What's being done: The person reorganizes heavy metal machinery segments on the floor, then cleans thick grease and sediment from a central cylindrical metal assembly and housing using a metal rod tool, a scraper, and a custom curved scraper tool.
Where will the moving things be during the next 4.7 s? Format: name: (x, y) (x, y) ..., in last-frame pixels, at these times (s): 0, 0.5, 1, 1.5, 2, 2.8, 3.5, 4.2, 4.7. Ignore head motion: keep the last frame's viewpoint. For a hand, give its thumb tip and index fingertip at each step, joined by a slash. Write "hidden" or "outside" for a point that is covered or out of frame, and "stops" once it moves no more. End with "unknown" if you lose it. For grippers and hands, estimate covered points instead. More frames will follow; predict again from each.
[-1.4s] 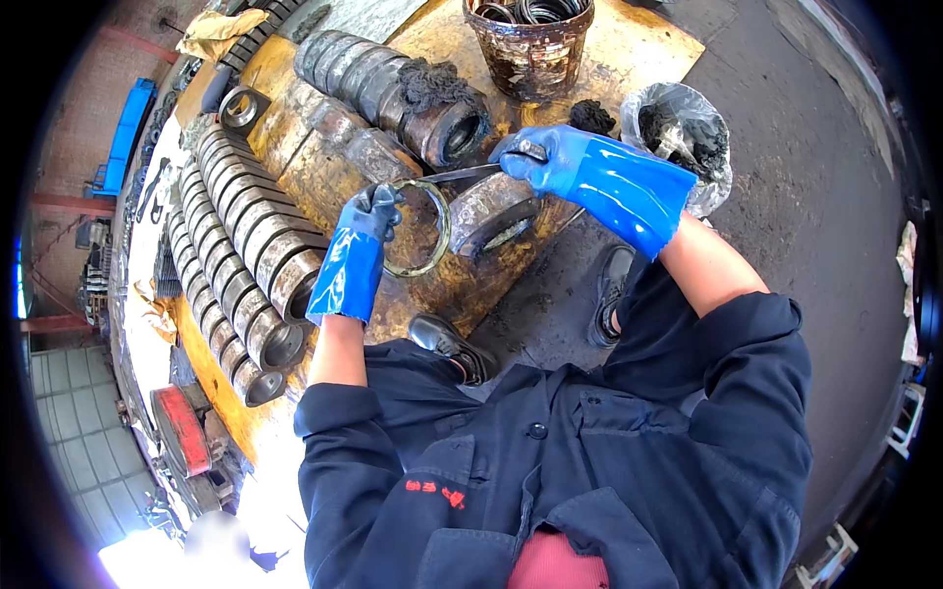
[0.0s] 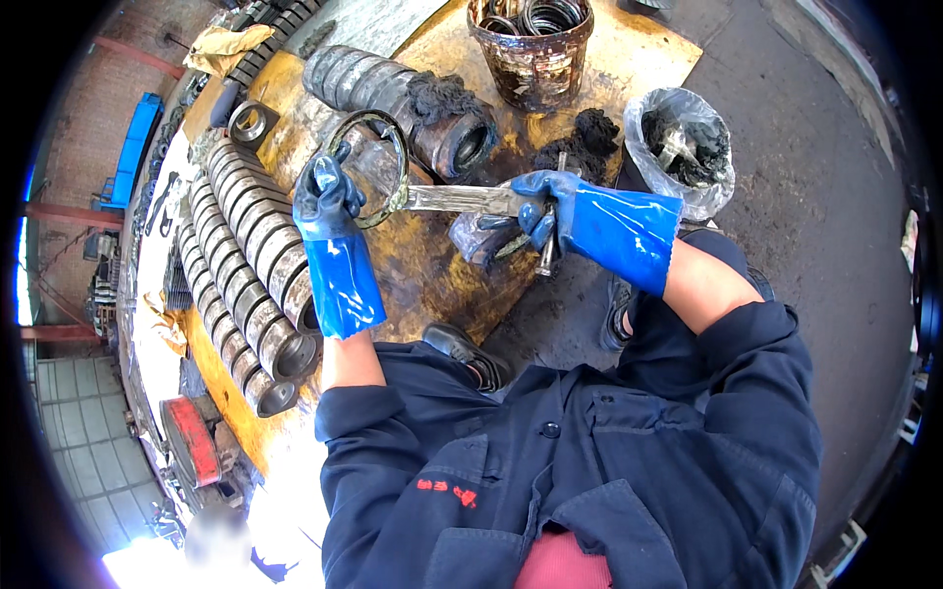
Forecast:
greasy thin metal ring: (365, 168) (363, 160) (399, 165) (421, 184) (415, 185) (445, 178) (437, 217) (421, 220) (400, 191)
flat metal scraper with T-handle: (483, 200) (456, 230) (715, 128) (689, 202) (562, 144) (489, 187) (479, 207) (492, 186) (501, 184)
left hand: (335, 169)/(344, 159) (308, 173)/(323, 157) (335, 177)/(352, 163) (378, 171)/(391, 168) (385, 171)/(399, 168) (391, 194)/(399, 181) (415, 203)/(422, 197) (404, 190)/(410, 191) (371, 175)/(375, 170)
right hand: (511, 182)/(502, 199) (502, 219)/(466, 241) (730, 133)/(716, 137) (705, 227)/(702, 217) (607, 152)/(597, 146) (534, 173)/(518, 182) (530, 237)/(514, 219) (522, 200)/(516, 185) (528, 173)/(524, 196)

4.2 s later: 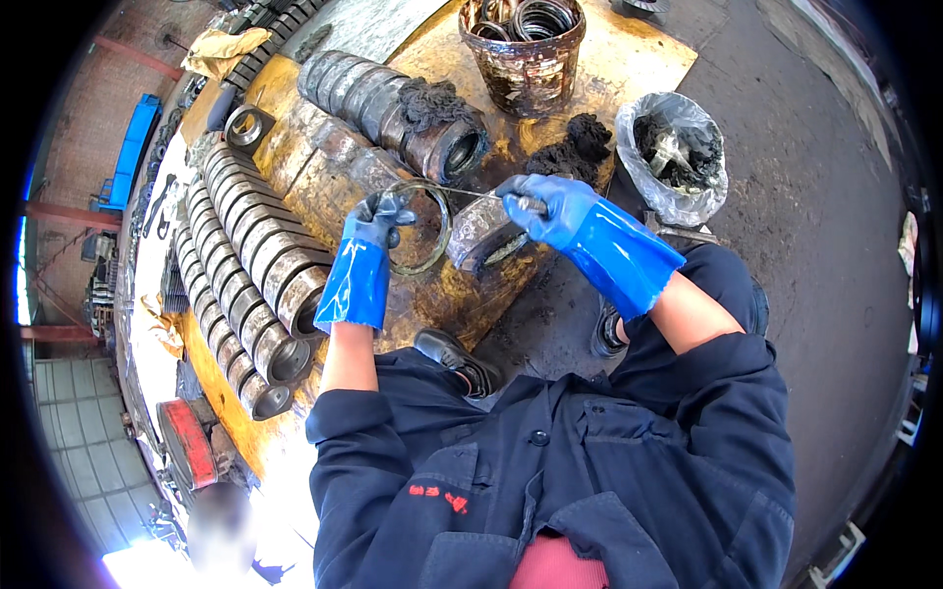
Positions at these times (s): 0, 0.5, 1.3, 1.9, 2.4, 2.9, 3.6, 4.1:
greasy thin metal ring: (411, 227) (391, 198) (378, 180) (357, 158) (386, 170) (415, 190) (472, 206) (460, 206)
flat metal scraper with T-handle: (480, 194) (490, 191) (472, 223) (433, 241) (743, 142) (694, 206) (560, 133) (516, 194)
left hand: (395, 197)/(401, 198) (362, 182)/(365, 177) (349, 170)/(358, 164) (315, 186)/(326, 167) (321, 194)/(335, 180) (382, 190)/(390, 178) (465, 205)/(461, 187) (444, 200)/(440, 196)
right hand: (511, 208)/(505, 193) (517, 181)/(514, 203) (505, 209)/(495, 221) (498, 241)/(447, 260) (731, 153)/(719, 165) (699, 231)/(699, 220) (599, 130)/(597, 142) (545, 180)/(543, 206)

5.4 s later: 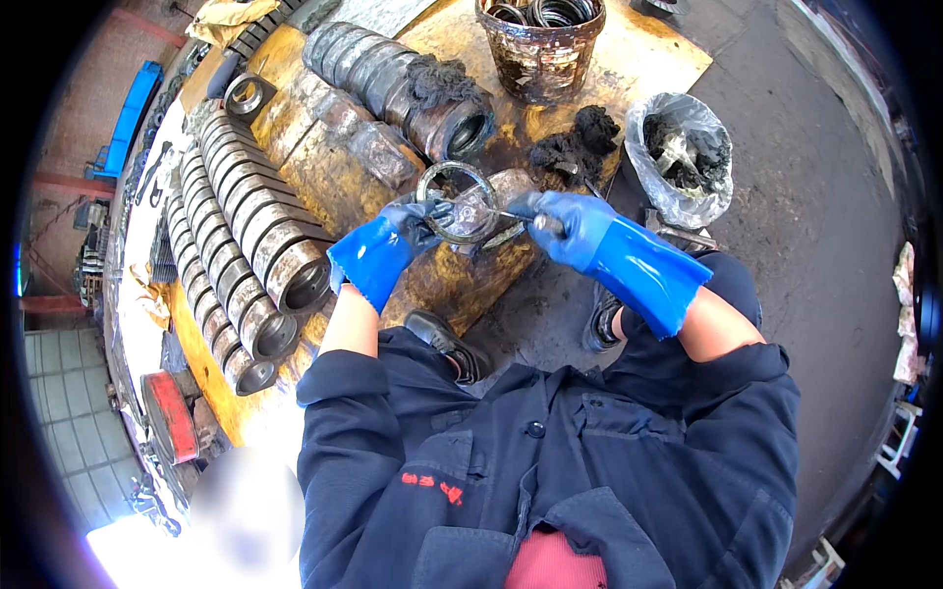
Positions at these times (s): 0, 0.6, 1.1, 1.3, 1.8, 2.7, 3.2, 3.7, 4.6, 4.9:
greasy thin metal ring: (457, 202) (458, 198) (455, 198) (457, 199) (460, 199) (445, 188) (421, 161) (427, 181) (451, 191) (455, 189)
flat metal scraper with T-handle: (501, 214) (481, 214) (473, 214) (463, 210) (472, 220) (516, 175) (496, 203) (501, 168) (690, 216) (703, 225)
left hand: (428, 199)/(439, 194) (429, 186)/(445, 187) (433, 203)/(442, 187) (438, 203)/(445, 188) (436, 205)/(448, 193) (424, 192)/(426, 186) (398, 178)/(402, 170) (392, 194)/(401, 184) (436, 198)/(433, 189) (438, 198)/(437, 195)
right hand: (537, 229)/(521, 212) (539, 249)/(500, 211) (531, 262)/(494, 217) (516, 261)/(486, 219) (518, 262)/(493, 220) (539, 201)/(538, 189) (525, 239)/(511, 212) (567, 210)/(527, 174) (709, 218)/(698, 215) (720, 246)/(711, 243)

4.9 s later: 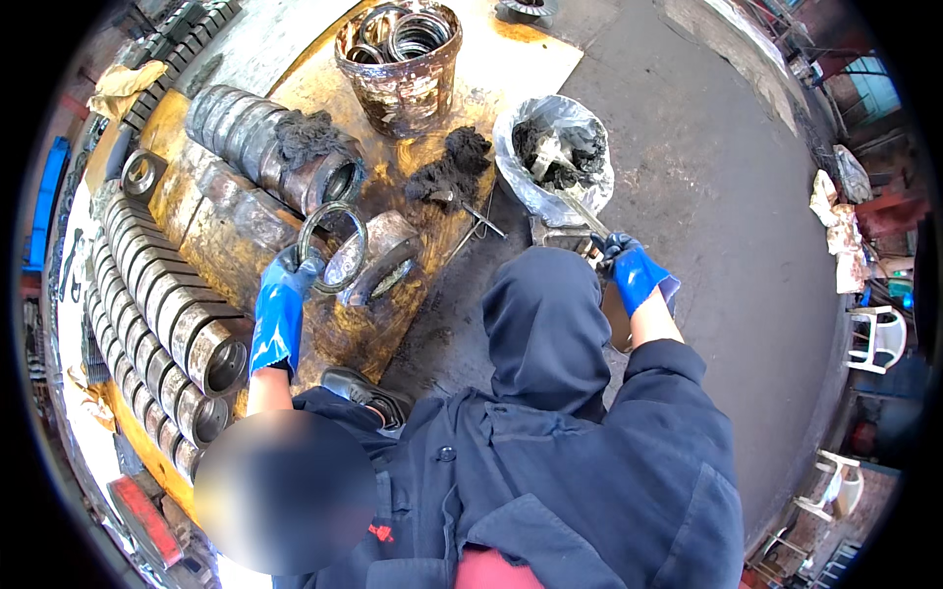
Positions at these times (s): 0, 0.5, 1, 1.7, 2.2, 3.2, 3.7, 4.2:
greasy thin metal ring: (332, 247) (322, 233) (319, 149) hidden hidden hidden hidden hidden
flat metal scraper with T-handle: (589, 219) (440, 172) (355, 123) outside (411, 184) (436, 137) (431, 185) (400, 207)
heavy metal bearing housing: (376, 258) (376, 258) (376, 258) (376, 258) (376, 258) (365, 246) (357, 238) (351, 239)
left hand: (317, 260)/(317, 257) (306, 250)/(303, 239) (304, 237)/(293, 220) (300, 256)/(265, 238) (299, 277)/(268, 257) (347, 260)/(329, 240) (321, 236)/(306, 225) (233, 254)/(226, 254)
right hand: (612, 235)/(602, 235) (506, 143)/(486, 160) (405, 115)/(382, 133) outside (438, 164)/(431, 177) (478, 133)/(471, 145) (453, 192)/(447, 187) (424, 196)/(421, 190)

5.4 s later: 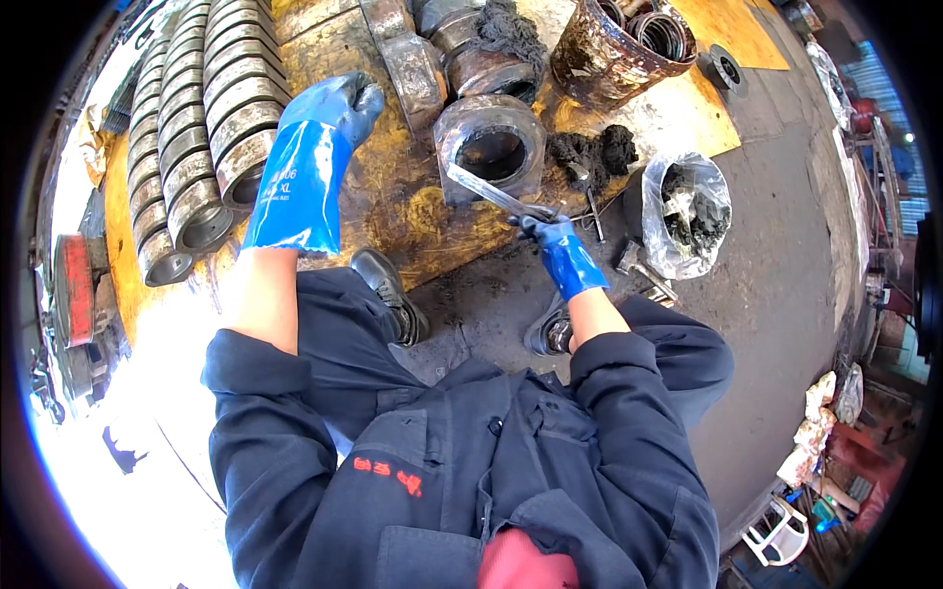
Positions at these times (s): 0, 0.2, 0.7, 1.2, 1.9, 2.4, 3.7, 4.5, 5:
flat metal scraper with T-handle: (501, 199) (526, 189) (540, 156) (547, 134) (514, 157) (516, 193) (553, 168) (488, 154) (653, 80)
right hand: (529, 218)/(525, 209) (555, 213)/(551, 203) (568, 175)/(567, 167) (568, 147)/(563, 137) (522, 172)/(518, 157) (536, 202)/(528, 202) (585, 200)/(568, 193) (522, 161)/(514, 175) (673, 101)/(659, 102)

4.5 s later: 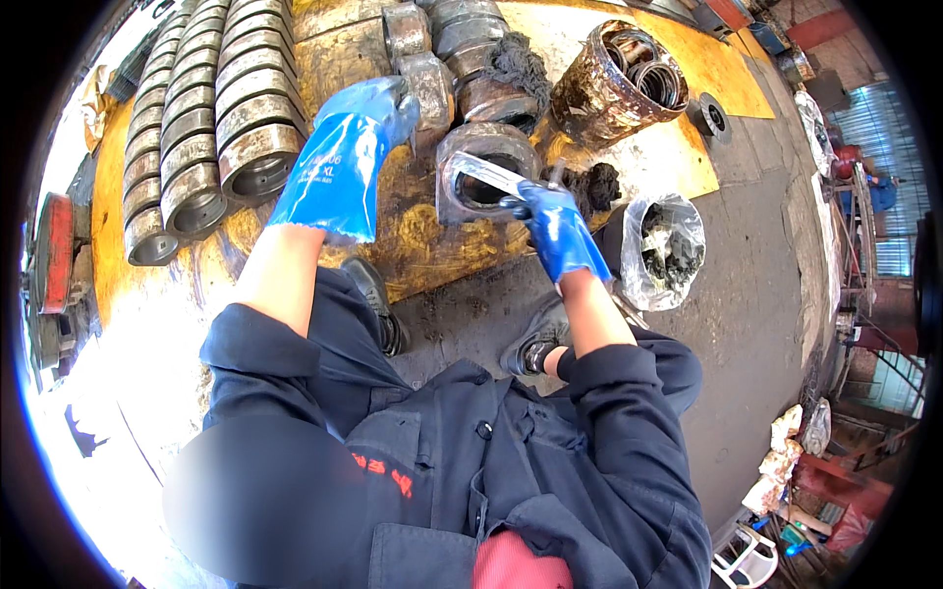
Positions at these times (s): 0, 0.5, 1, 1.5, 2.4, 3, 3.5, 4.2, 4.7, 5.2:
flat metal scraper with T-handle: (498, 178) (652, 130) (687, 248) (653, 298) (555, 219) (558, 193) (576, 213) (560, 226) (569, 202) (575, 216)
heavy metal bearing housing: (486, 171) (486, 171) (486, 171) (486, 171) (494, 172) (493, 176) (480, 201) (488, 206) stops
left hand: (406, 100)/(394, 85) (405, 102)/(392, 98) (415, 114)/(402, 98) (421, 120)/(406, 105) (479, 176)/(475, 134) (473, 188)/(471, 142) (454, 225)/(451, 179) (460, 237)/(456, 179) (467, 233)/(464, 187) (469, 232)/(463, 177)
right hand: (528, 189)/(518, 200) (667, 149)/(654, 150) (690, 267)/(689, 264) (658, 325)/(659, 307) (564, 201)/(565, 203) (571, 190)/(571, 192) (595, 220)/(592, 221) (571, 226)/(568, 222) (583, 210)/(576, 210) (593, 212)/(585, 214)

